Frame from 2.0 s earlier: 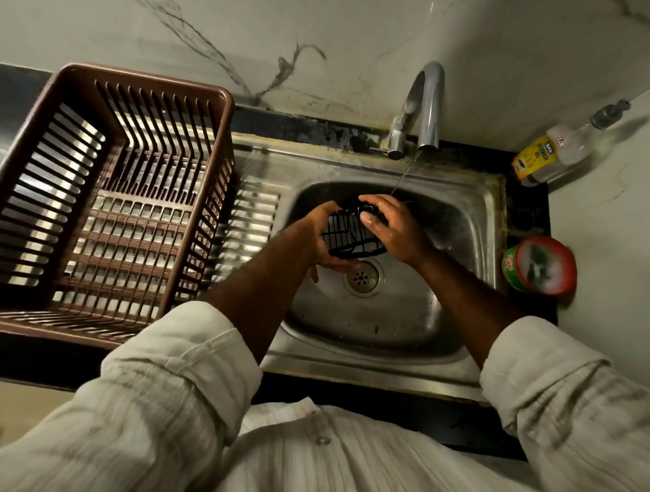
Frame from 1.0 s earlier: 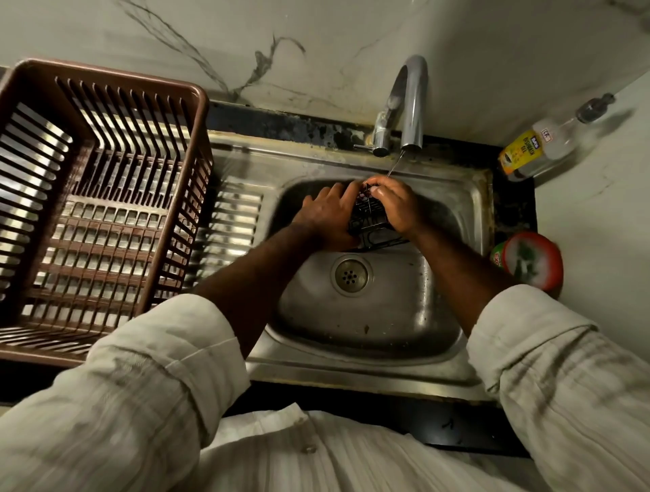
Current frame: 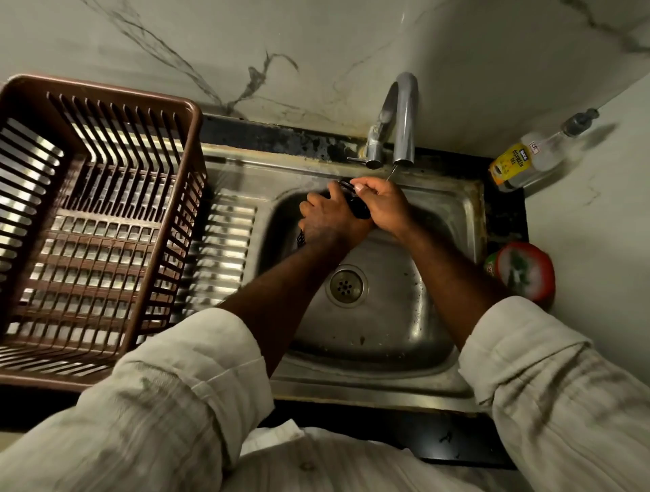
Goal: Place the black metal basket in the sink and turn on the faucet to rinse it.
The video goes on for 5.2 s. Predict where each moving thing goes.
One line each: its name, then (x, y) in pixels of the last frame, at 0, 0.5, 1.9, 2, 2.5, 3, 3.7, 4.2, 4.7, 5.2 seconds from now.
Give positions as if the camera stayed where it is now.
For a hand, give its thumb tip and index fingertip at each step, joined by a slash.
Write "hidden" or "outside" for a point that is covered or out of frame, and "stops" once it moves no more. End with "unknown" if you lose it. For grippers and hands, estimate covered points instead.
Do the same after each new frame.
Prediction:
black wire basket: (343, 211) (335, 218) (355, 237) (356, 238) (346, 248) (347, 244) (346, 238) (347, 238) (355, 247) (345, 248)
left hand: (374, 218)/(333, 189) (363, 221)/(333, 182) (379, 220)/(363, 177) (378, 221)/(365, 177) (386, 223)/(379, 173) (379, 223)/(336, 175) (333, 213)/(295, 177) (301, 212)/(304, 216) (274, 172)/(300, 197) (286, 194)/(301, 214)
right hand: (357, 187)/(350, 186) (350, 196)/(346, 178) (374, 192)/(367, 177) (374, 189)/(367, 177) (376, 190)/(368, 182) (354, 188)/(360, 191) (366, 191)/(359, 193) (400, 213)/(381, 218) (400, 220)/(379, 250) (411, 209)/(382, 245)

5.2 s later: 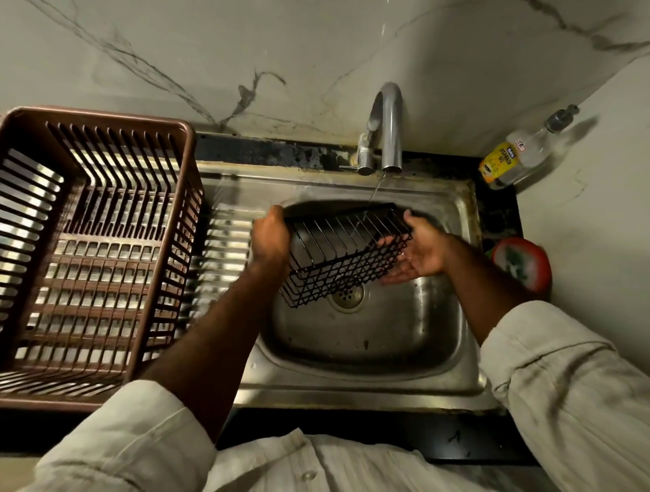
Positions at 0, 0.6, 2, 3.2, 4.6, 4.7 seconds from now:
black wire basket: (343, 254) (331, 260) (335, 275) (347, 260) stops
left hand: (282, 205)/(298, 224) (267, 224)/(282, 221) (283, 216)/(306, 232) (319, 215)/(329, 226) (321, 213)/(316, 223) (321, 215)/(316, 226)
right hand: (406, 212)/(380, 248) (342, 205)/(347, 213) (339, 215)/(340, 225) (358, 191)/(353, 173) (387, 155)/(365, 153) (389, 155)/(370, 149)

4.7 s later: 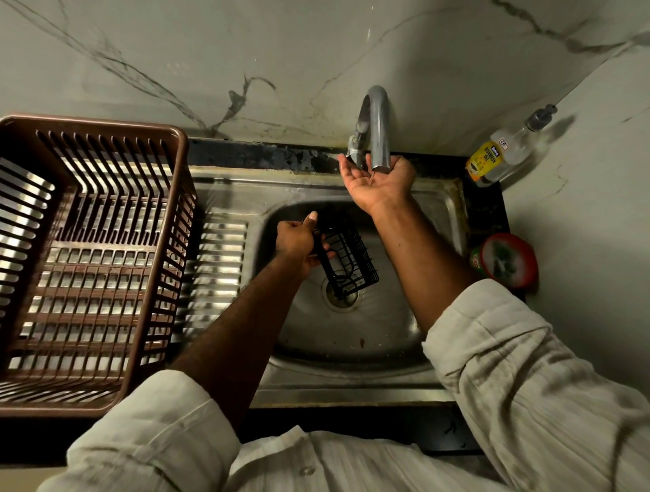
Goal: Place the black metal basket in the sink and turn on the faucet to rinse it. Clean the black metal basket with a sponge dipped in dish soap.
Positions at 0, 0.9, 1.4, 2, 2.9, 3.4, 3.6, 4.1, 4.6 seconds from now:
black wire basket: (345, 260) (337, 267) (340, 298) (347, 291) (352, 307) (347, 298) (344, 301) (347, 310) (352, 305)
left hand: (314, 216)/(309, 227) (307, 225)/(314, 239) (311, 253)/(323, 267) (310, 275)/(338, 276) (344, 336)/(354, 263) (339, 329)/(334, 239) (338, 334)/(330, 247) (334, 346)/(332, 281) (326, 344)/(337, 268)
right hand: (378, 157)/(360, 151) (356, 232)/(344, 218) (351, 283)/(354, 255) (339, 342)/(372, 270) (374, 337)/(353, 276) (370, 327)/(348, 256) (369, 331)/(342, 263) (360, 337)/(362, 274) (384, 325)/(380, 264)

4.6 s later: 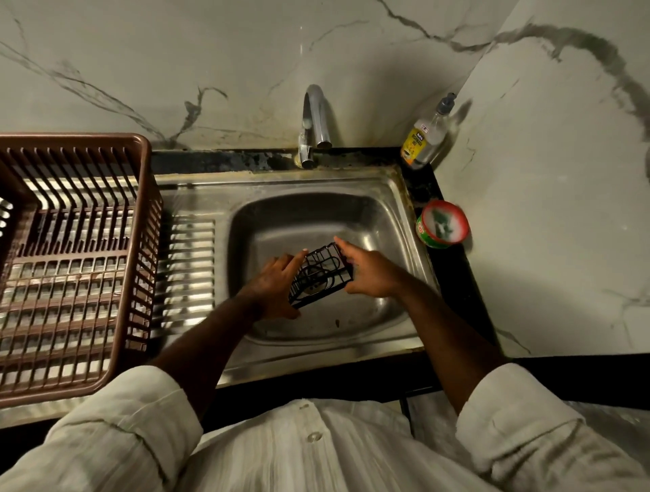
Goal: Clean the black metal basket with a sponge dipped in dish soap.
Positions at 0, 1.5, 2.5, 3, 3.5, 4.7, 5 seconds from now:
black wire basket: (319, 275) (327, 254) stops
green sponge: (442, 222) (442, 212) (445, 211) (452, 218) (454, 207) (446, 212) (443, 216)
left hand: (300, 315)/(301, 246) (317, 294)/(307, 227) (318, 291)/(308, 226) stops
right hand: (349, 287)/(338, 235) (434, 211)/(438, 204) (442, 207)/(443, 212) (445, 213)/(443, 207) (459, 172)/(451, 201) (448, 212)/(447, 196) (440, 217)/(449, 207)

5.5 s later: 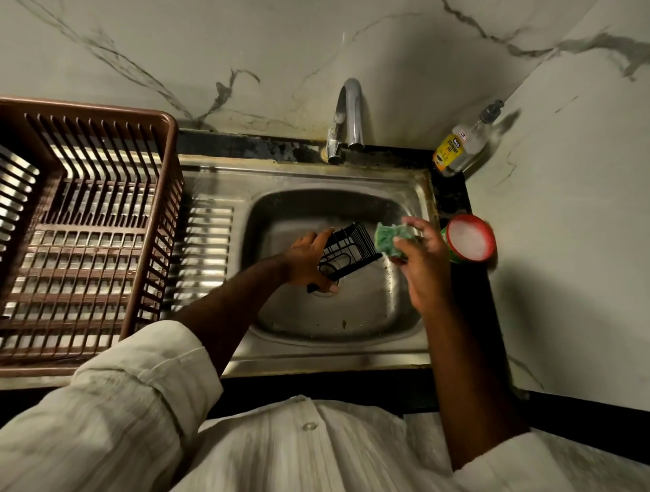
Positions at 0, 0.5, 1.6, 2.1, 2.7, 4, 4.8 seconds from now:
green sponge: (393, 238) (368, 231) (366, 233) (359, 242) (363, 213) (356, 235) (356, 228)
right hand: (396, 242)/(401, 223) (361, 230)/(371, 219) (370, 233)/(363, 219) (359, 259)/(367, 241) (370, 226)/(373, 219) (357, 236)/(355, 230) (357, 227)/(355, 222)

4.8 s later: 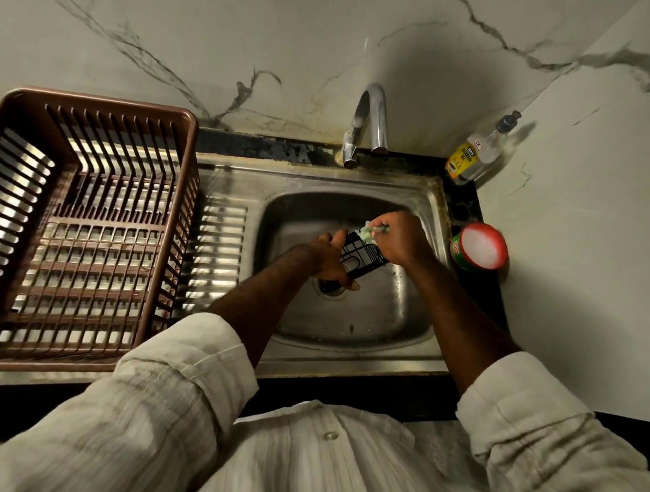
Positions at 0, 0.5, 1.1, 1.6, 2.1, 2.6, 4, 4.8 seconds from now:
green sponge: (372, 232) (392, 225) (383, 239) (372, 262) (382, 252) (374, 257) (388, 248) (357, 276)
left hand: (354, 288)/(345, 233) (360, 282)/(344, 228) (359, 283)/(342, 235) (361, 279)/(344, 229) (348, 238)/(345, 235) (349, 235)/(344, 236) (344, 247)/(349, 243) (346, 237)/(349, 238)
right hand: (373, 231)/(371, 227) (395, 229)/(389, 211) (384, 244)/(380, 228) (368, 268)/(362, 253) (379, 255)/(380, 243) (373, 261)/(372, 248) (384, 250)/(388, 238) (350, 277)/(352, 266)

